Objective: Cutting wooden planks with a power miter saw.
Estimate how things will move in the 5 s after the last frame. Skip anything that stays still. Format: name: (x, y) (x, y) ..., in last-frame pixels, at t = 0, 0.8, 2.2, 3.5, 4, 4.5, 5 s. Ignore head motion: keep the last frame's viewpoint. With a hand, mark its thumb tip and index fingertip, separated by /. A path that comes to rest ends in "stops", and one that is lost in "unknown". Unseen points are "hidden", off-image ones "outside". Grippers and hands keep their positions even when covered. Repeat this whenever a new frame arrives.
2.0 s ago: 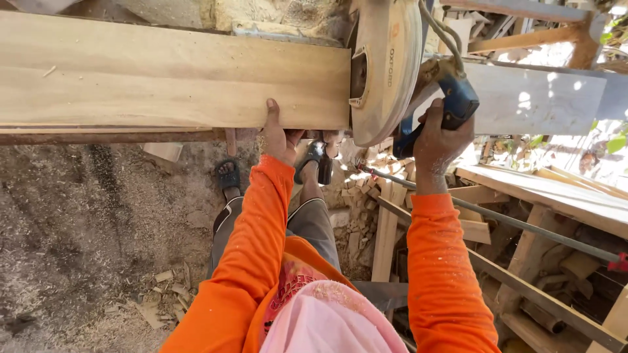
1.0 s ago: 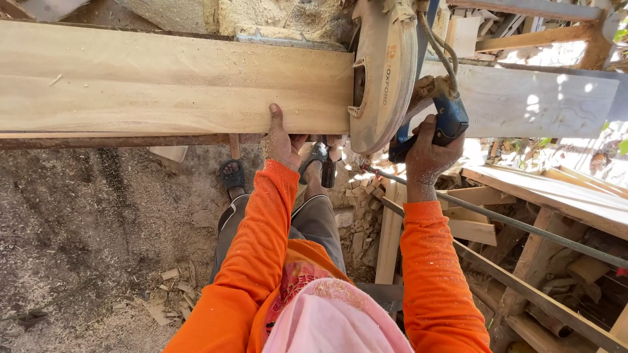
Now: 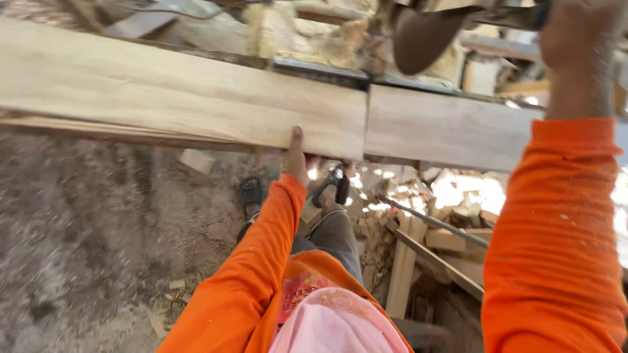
light tan wooden plank: (167, 90) (180, 146) hidden hidden hidden hidden hidden
pale greyish-white plank: (491, 135) (491, 135) (491, 135) (491, 135) (491, 135) outside (566, 141)
wood slab with bark on one side: hidden hidden (145, 227) (267, 101) (270, 97) (262, 91) (259, 72)
miter saw head with blue handle: (434, 58) outside stops
left hand: (295, 128)/(303, 131) (243, 196)/(245, 191) (130, 276)/(102, 244) (219, 130)/(244, 75) (205, 128)/(224, 84) (210, 103)/(231, 55) (205, 93)/(223, 42)

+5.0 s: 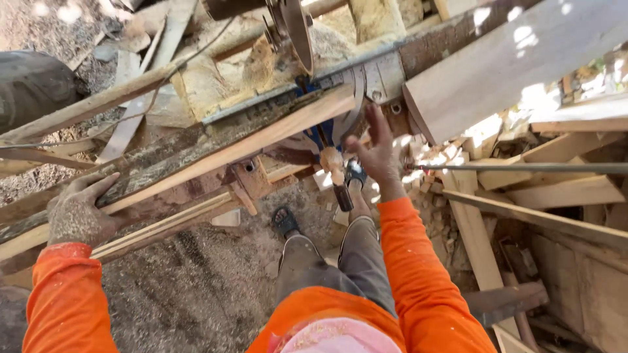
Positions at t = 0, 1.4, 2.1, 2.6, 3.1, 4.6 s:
wood slab with bark on one side: (167, 172) (155, 182) (158, 184) (159, 186) (159, 188) (162, 181)
miter saw head with blue handle: (289, 24) (289, 24) (323, 30) (306, 76) (292, 116) (311, 120)
left hand: (128, 218)/(118, 172) (196, 220)/(170, 154) (197, 217)/(172, 153) (197, 217)/(171, 152) (197, 218)/(173, 154) (202, 214)/(179, 147)
right hand: (359, 131)/(376, 102) (333, 109)/(347, 115) (372, 63)/(371, 67) (414, 8)/(395, 28) (433, 45)/(399, 66) (392, 85)/(408, 76)

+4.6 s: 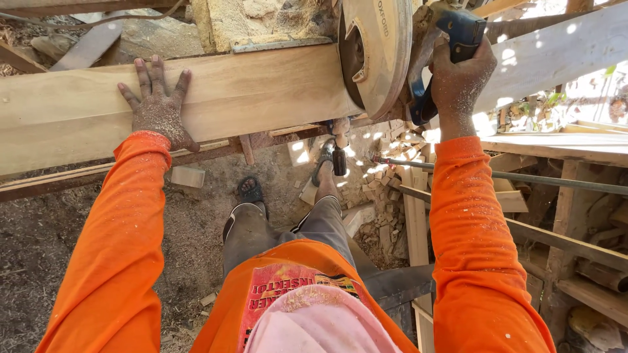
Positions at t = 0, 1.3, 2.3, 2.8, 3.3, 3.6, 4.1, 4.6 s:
wood slab with bark on one side: (162, 103) (166, 104) (193, 103) (176, 100) (172, 102) (174, 100) stops
miter saw head with blue handle: (383, 47) (387, 55) (382, 54) (383, 54) (380, 56) (387, 48) (385, 59) (381, 63)
right hand: (442, 41)/(459, 35) (445, 44)/(452, 41) (442, 40)/(449, 43) (442, 41)/(449, 42) (445, 43)/(451, 45) (456, 14)/(468, 26) (445, 46)/(448, 48) (444, 45)/(451, 48)

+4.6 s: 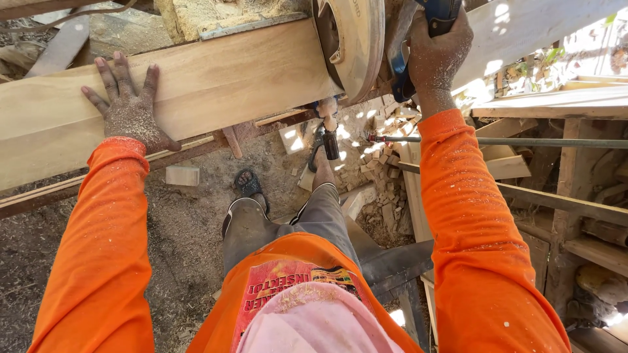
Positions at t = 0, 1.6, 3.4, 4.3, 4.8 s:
miter saw head with blue handle: (355, 37) (363, 34) (365, 24) (362, 35) (359, 36)
right hand: (420, 12)/(428, 14) outside/(426, 16) outside (423, 19)/(429, 16) (421, 18)/(427, 18)

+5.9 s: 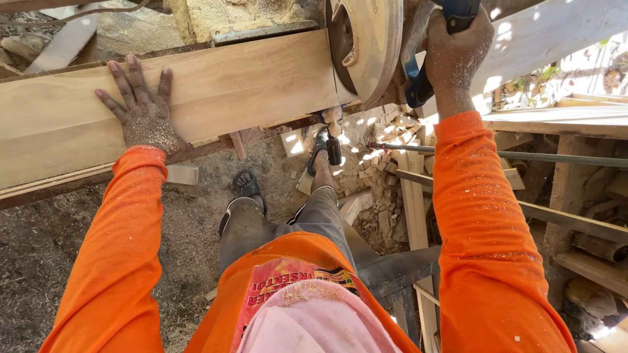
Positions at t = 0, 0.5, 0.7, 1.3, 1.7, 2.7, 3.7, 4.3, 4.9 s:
miter saw head with blue handle: (373, 34) (373, 43) (374, 45) (381, 39) (376, 47) (375, 53) (377, 56) (383, 48) (374, 53)
right hand: (438, 9)/(444, 17) (430, 34)/(436, 33) (430, 37)/(437, 34) (451, 10)/(454, 20) (431, 41)/(441, 35) (430, 44)/(437, 43) (432, 50)/(441, 46) (446, 7)/(458, 21) (426, 51)/(432, 47)

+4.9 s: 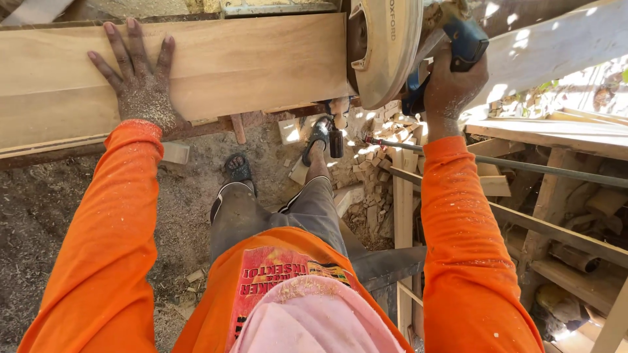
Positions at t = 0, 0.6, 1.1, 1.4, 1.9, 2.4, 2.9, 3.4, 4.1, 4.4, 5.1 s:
wood slab with bark on one side: (157, 75) (162, 76) (174, 67) (168, 69) (170, 69) (170, 71) (168, 72) stops
miter saw head with blue handle: (392, 41) (386, 43) (378, 30) (376, 27) (375, 28) (382, 27) (383, 35) (381, 40) (382, 40) (394, 35) (386, 50)
right hand: (446, 44)/(453, 41) (444, 44)/(450, 40) (436, 38)/(444, 36) (434, 38)/(443, 36) (434, 38)/(441, 37) (446, 26)/(454, 26) (442, 41)/(448, 39) (440, 43)/(448, 40) (444, 41)/(454, 40) (463, 11)/(472, 25) (441, 51)/(447, 45)

